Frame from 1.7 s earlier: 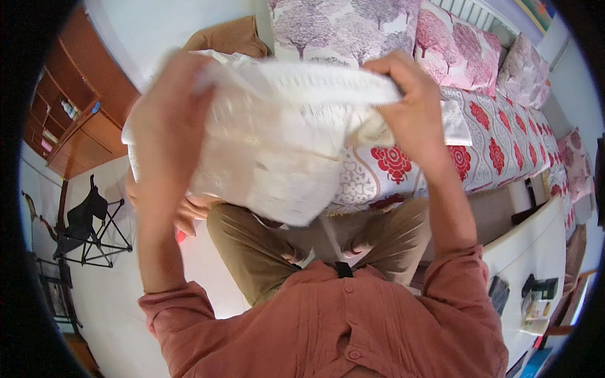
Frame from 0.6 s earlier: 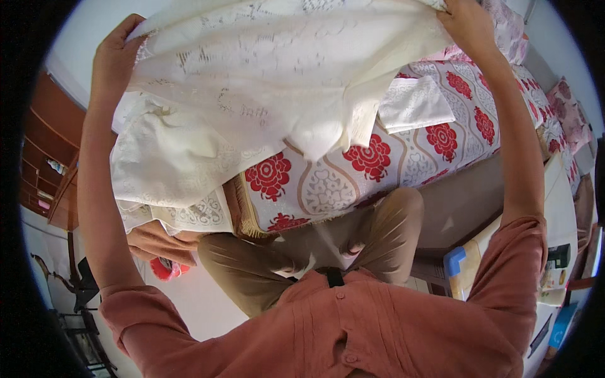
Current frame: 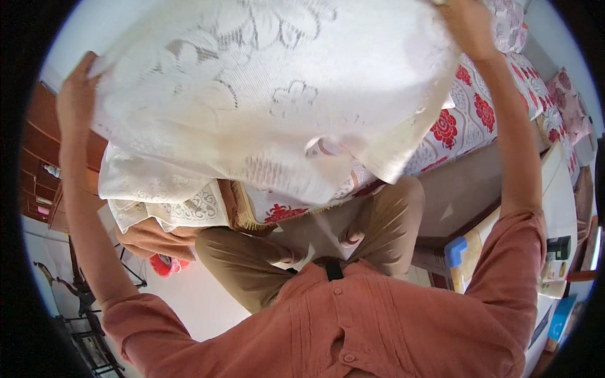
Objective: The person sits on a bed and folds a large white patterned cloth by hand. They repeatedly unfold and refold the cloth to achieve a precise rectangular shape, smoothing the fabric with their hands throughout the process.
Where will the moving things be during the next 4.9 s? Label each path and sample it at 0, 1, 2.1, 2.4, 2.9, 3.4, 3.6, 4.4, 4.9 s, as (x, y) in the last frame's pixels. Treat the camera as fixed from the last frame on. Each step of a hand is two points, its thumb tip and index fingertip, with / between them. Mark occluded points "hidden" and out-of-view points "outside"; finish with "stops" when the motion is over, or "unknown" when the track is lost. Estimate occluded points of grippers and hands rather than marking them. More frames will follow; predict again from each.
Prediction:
white floral lace cloth: (274, 94) (197, 48) (290, 148) (292, 150) (293, 157) (295, 162) (292, 160) (340, 148) (343, 165)
left hand: (93, 76)/(91, 58) (60, 228)/(43, 213) (229, 190)/(220, 181) (234, 192)/(226, 181) (229, 188)/(224, 183) (227, 185)/(220, 184) (202, 195)/(200, 194) (315, 220)/(311, 220) (295, 242)/(292, 228)
right hand: outside (500, 39)/(488, 30) (387, 190)/(377, 162) (391, 174)/(386, 155) (413, 182)/(406, 165) (425, 191)/(419, 176) (427, 194)/(421, 184) (423, 207)/(419, 192) (451, 203)/(448, 196)

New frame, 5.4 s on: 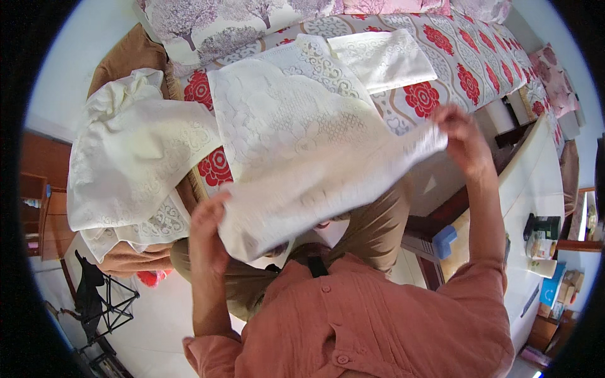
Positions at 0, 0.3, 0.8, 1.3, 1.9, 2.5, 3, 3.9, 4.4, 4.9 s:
white floral lace cloth: (307, 151) (288, 79) (282, 89) (278, 148) (278, 146) (280, 146) (265, 129) (279, 132) (282, 132) (292, 126)
left hand: (221, 207)/(226, 193) (179, 89)/(188, 86) (230, 134)/(224, 128) (219, 201)/(207, 179) (211, 166)/(209, 159) (206, 130)/(202, 120) (174, 116)/(171, 106) (251, 213)/(250, 206) (252, 173)/(240, 149) (236, 146)/(228, 135)
right hand: (443, 130)/(440, 119) (376, 19)/(372, 13) (360, 94)/(364, 85) (361, 116)/(362, 105) (353, 88)/(349, 82) (329, 79)/(329, 75) (360, 43)/(348, 31) (372, 126)/(368, 121) (332, 134)/(332, 111) (253, 205)/(252, 157)

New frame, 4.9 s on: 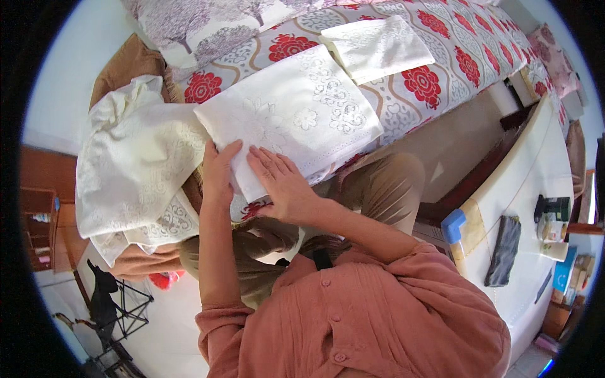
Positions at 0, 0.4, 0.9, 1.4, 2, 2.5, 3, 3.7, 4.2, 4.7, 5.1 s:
white floral lace cloth: (291, 118) (327, 101) (332, 100) (321, 108) (288, 120) (289, 122) (289, 118) (292, 118) (291, 120) (288, 117) (282, 114)
left hand: (238, 142)/(230, 133) (309, 65)/(302, 51) (294, 61)/(288, 55) (277, 76)/(264, 75) (266, 105)/(263, 83) (237, 116)/(225, 96) (236, 104)/(222, 86) (235, 105)/(225, 93) (235, 105)/(222, 93) (233, 93)/(233, 87) (213, 117)/(213, 102)
right hand: (258, 199)/(254, 152) (363, 122)/(352, 118) (369, 135)/(370, 125) (365, 133)/(377, 123) (279, 112)/(285, 84) (358, 99)/(365, 86) (345, 97)/(342, 74) (340, 95)/(333, 77) (348, 85)/(342, 80) (351, 95)/(350, 88) (327, 105)/(316, 81)

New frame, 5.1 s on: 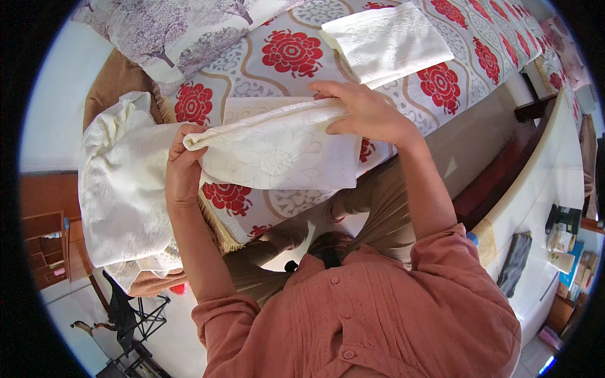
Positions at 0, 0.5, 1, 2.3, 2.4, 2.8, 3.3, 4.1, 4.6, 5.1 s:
white floral lace cloth: (279, 144) (292, 143) (293, 143) (293, 143) (293, 143) (293, 143) (293, 143) (286, 154) (310, 8) (326, 46)
folded white lace cloth: (387, 43) (387, 43) (387, 43) (396, 36) (397, 36) (389, 45) (344, 8) (337, 52) stops
left hand: (203, 146)/(201, 129) (232, 114)/(231, 103) (230, 138)/(221, 133) (362, 36)/(360, 34) (363, 40)/(359, 36) (362, 51)/(343, 45) (276, 17)/(246, 9) (223, 164)/(223, 151) (241, 34)/(239, 34) (273, 74)/(255, 56)
right hand: (333, 122)/(318, 92) (355, 111)/(356, 106) (347, 128)/(359, 106) (394, 63)/(391, 57) (394, 67)/(392, 61) (440, 45)/(441, 45) (418, 17)/(413, 14) (338, 155)/(326, 135) outside (383, 45)/(386, 23)

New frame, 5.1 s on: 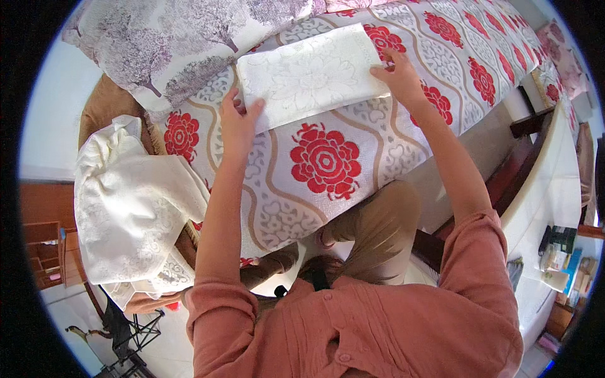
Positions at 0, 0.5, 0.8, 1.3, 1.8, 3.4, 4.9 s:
white floral lace cloth: (312, 76) (309, 63) (309, 64) (306, 73) (313, 83) stops
white floral lace cloth: (132, 203) (132, 203) (132, 203) (132, 203) (132, 203) (123, 222) hidden
left hand: (258, 106)/(240, 88) (252, 90)/(261, 62) (250, 84)/(257, 62) (266, 74)/(269, 52) (287, 75)/(272, 55) (142, 261)/(133, 263) unknown
right hand: (371, 72)/(375, 48) (373, 84)/(365, 68) (374, 81)/(366, 66) (345, 62)/(353, 44) (340, 63)/(348, 42) (158, 238)/(152, 232) unknown

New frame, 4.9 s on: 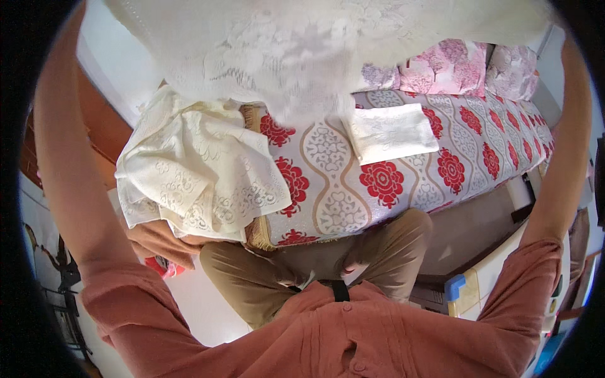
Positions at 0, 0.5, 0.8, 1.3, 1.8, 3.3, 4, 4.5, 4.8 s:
white floral lace cloth: hidden (356, 174) (349, 193) (354, 185) (342, 193) (337, 165) (350, 147) (384, 141) (385, 139)

